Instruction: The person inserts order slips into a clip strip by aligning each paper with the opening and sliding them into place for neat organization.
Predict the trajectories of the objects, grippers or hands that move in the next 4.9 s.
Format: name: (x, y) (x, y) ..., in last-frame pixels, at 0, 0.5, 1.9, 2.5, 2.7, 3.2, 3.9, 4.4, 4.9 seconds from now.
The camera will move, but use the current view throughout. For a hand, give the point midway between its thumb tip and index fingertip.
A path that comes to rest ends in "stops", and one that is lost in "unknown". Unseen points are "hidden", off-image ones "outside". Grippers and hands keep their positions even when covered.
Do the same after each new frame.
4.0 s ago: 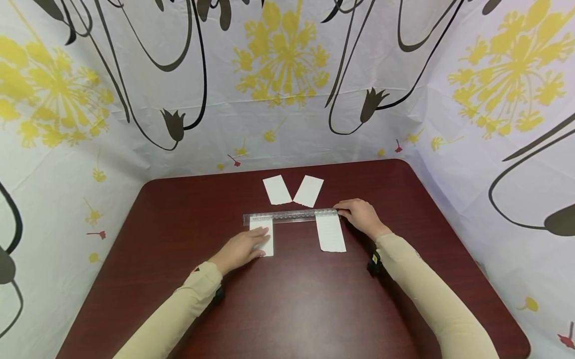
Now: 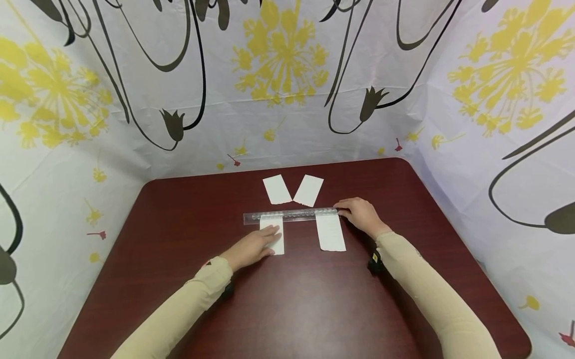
white paper order slip: (271, 234) hidden (277, 234) (277, 234) (278, 234) (279, 234) (280, 233) stops

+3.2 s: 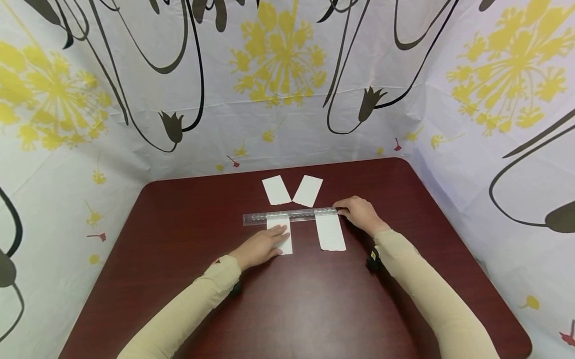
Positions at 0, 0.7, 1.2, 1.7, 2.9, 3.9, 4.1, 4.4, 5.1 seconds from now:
white paper order slip: (278, 235) (280, 234) (282, 234) (284, 234) (288, 234) (290, 235) stops

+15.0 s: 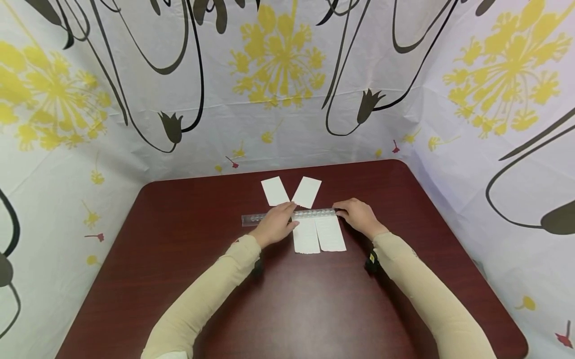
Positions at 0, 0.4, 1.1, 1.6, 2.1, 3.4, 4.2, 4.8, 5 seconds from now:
left hand: (302, 213) (294, 201) (281, 189) (274, 188) (271, 189) (273, 190) (272, 192) (267, 187) (267, 185)

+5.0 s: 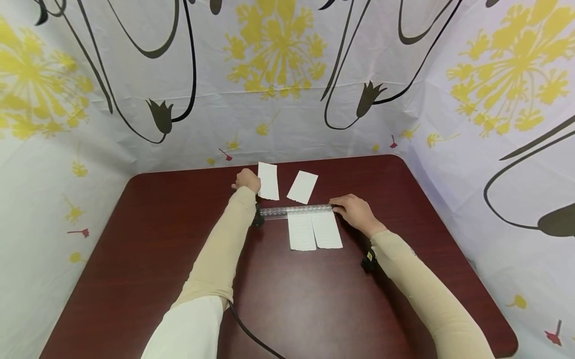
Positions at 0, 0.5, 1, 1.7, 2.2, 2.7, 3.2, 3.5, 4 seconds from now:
white paper order slip: (268, 182) (264, 173) (260, 177) (244, 188) (232, 207) (220, 226) (218, 234) (220, 233) (224, 232)
left hand: (262, 180) (259, 173) (256, 177) (238, 189) (225, 206) (214, 225) (211, 234) (213, 234) (217, 232)

